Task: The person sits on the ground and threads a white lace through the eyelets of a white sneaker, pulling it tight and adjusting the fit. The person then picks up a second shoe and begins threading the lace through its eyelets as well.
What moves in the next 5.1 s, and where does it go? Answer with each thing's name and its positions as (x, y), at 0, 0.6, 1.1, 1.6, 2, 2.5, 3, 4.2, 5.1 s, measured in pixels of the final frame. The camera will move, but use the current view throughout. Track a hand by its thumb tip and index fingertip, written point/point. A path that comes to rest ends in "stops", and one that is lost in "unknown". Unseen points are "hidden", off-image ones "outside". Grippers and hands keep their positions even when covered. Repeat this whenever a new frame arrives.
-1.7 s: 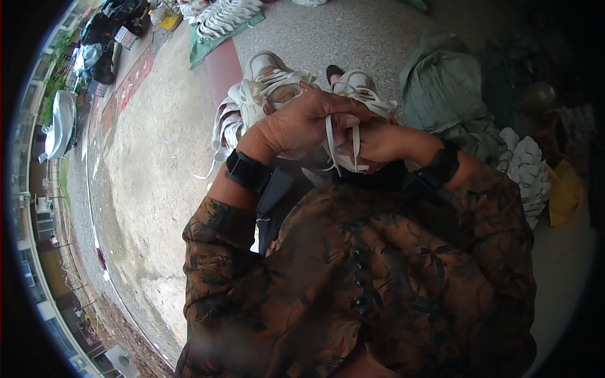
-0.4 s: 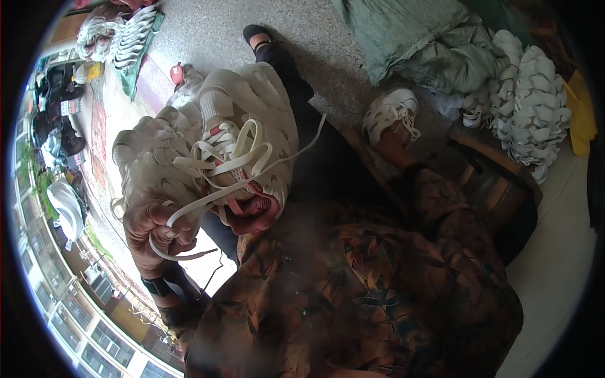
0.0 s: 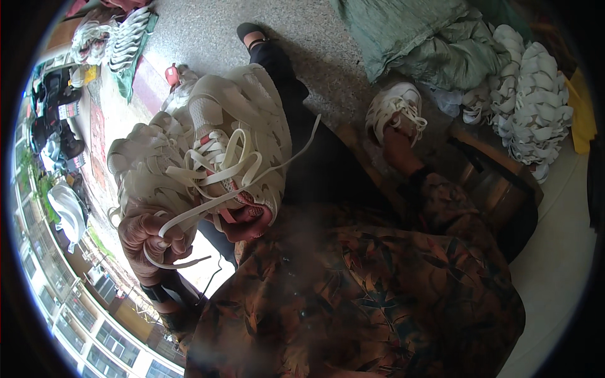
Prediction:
bundle of nested white sneaker uppers: (189, 161) (156, 198) (127, 225) (122, 259) (127, 239) (153, 230) (178, 160) (149, 206) (157, 217)
white sneaker upper with pink lining: (395, 110) (254, 181) (175, 266) (209, 204) (170, 224) (216, 232) (228, 170) (210, 212) (255, 257)
white sneaker upper with pink lining: hidden hidden hidden hidden hidden (353, 250) (393, 110) (393, 70) (236, 242)
white shoelace: (189, 214) (201, 228) (149, 222) (166, 273) (190, 261) (188, 226) (204, 213) (137, 220) hidden
left hand: (162, 243)/(175, 237) (208, 227)/(204, 206) (128, 198)/(142, 196) (153, 271)/(179, 266) (183, 263)/(202, 236) (155, 244)/(170, 238) (144, 247)/(148, 240) (152, 242)/(167, 240) (250, 247)/(257, 235)
right hand: (388, 140)/(388, 135) (343, 266)/(332, 162) (258, 332)/(257, 304) (245, 245)/(245, 221) (214, 270)/(210, 258) (547, 61)/(517, 19) (372, 150)/(369, 141) (446, 128)/(433, 98) (310, 330)/(270, 256)

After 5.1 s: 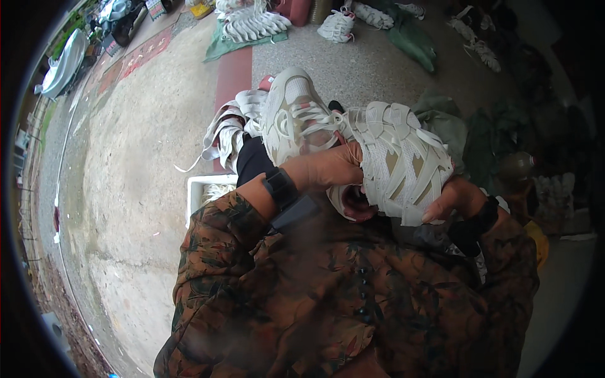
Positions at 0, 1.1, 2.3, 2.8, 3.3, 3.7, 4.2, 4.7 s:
bundle of nested white sneaker uppers: (302, 123) (315, 133) (337, 152) (318, 166) (291, 153) (269, 135) (332, 159) (279, 154)
white sneaker upper with pink lining: (402, 161) (385, 132) (394, 132) (380, 129) stops
white shoelace: hidden (416, 201) (261, 78) (341, 183) (346, 199) (331, 187) (364, 186) (373, 191)
left hand: (370, 184)/(389, 175) (417, 199)/(422, 187) (276, 120)/(311, 140) (317, 276)/(326, 250) (367, 156)/(384, 142) (365, 150)/(376, 145) (340, 142)/(332, 136) (341, 143)/(348, 148)
right hand: (427, 217)/(400, 183) (396, 197)/(390, 179) (355, 152)/(363, 131) (344, 156)/(350, 159) (378, 148)/(384, 151) (379, 149)/(384, 151) (379, 196)/(391, 190) (373, 179)/(368, 181)

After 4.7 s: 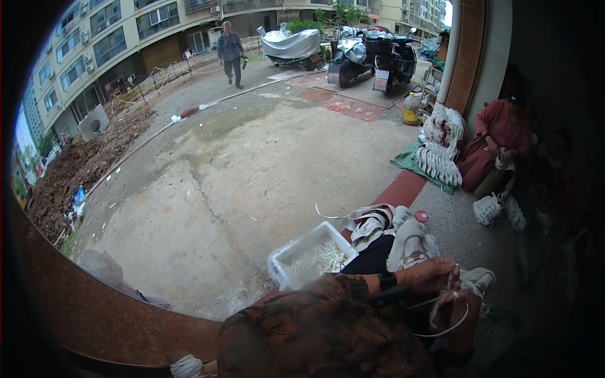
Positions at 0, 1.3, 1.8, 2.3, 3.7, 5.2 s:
bundle of nested white sneaker uppers: (425, 253) (469, 280) (469, 291) (472, 291) (468, 285) (434, 269)
white shoelace: (449, 307) (416, 288) (414, 273) (429, 273) (426, 291) (444, 294)
left hand: (454, 272)/(453, 279) (439, 269)/(429, 271) (445, 270)/(435, 278) (444, 279)/(452, 266) (441, 285)/(443, 284) (448, 294)/(456, 294)
right hand: (459, 294)/(453, 298) (436, 282)/(443, 279) (434, 288)/(433, 286) (436, 282)/(435, 281) (444, 288)/(445, 287) (455, 303)/(458, 303)

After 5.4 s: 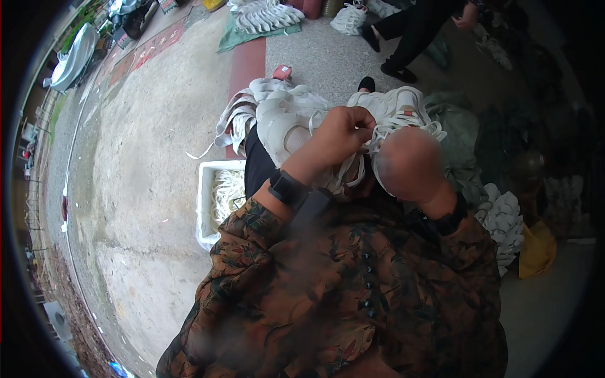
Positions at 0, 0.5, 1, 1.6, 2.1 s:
bundle of nested white sneaker uppers: (321, 128) (333, 126) (352, 146) (536, 170) (527, 275)
white sneaker upper with pink lining: (405, 118) (405, 118) (379, 151) (476, 146) hidden
white shoelace: (364, 151) (373, 169) (332, 195) (461, 186) hidden
left hand: (369, 137)/(370, 133) (362, 131)/(359, 124) (258, 113)/(268, 113) (481, 9)/outside (448, 203)/(456, 193)
right hand: (392, 152)/(395, 150) (384, 179)/(386, 178) (400, 184)/(406, 156) (482, 172)/(485, 162) (460, 180)/(458, 179)

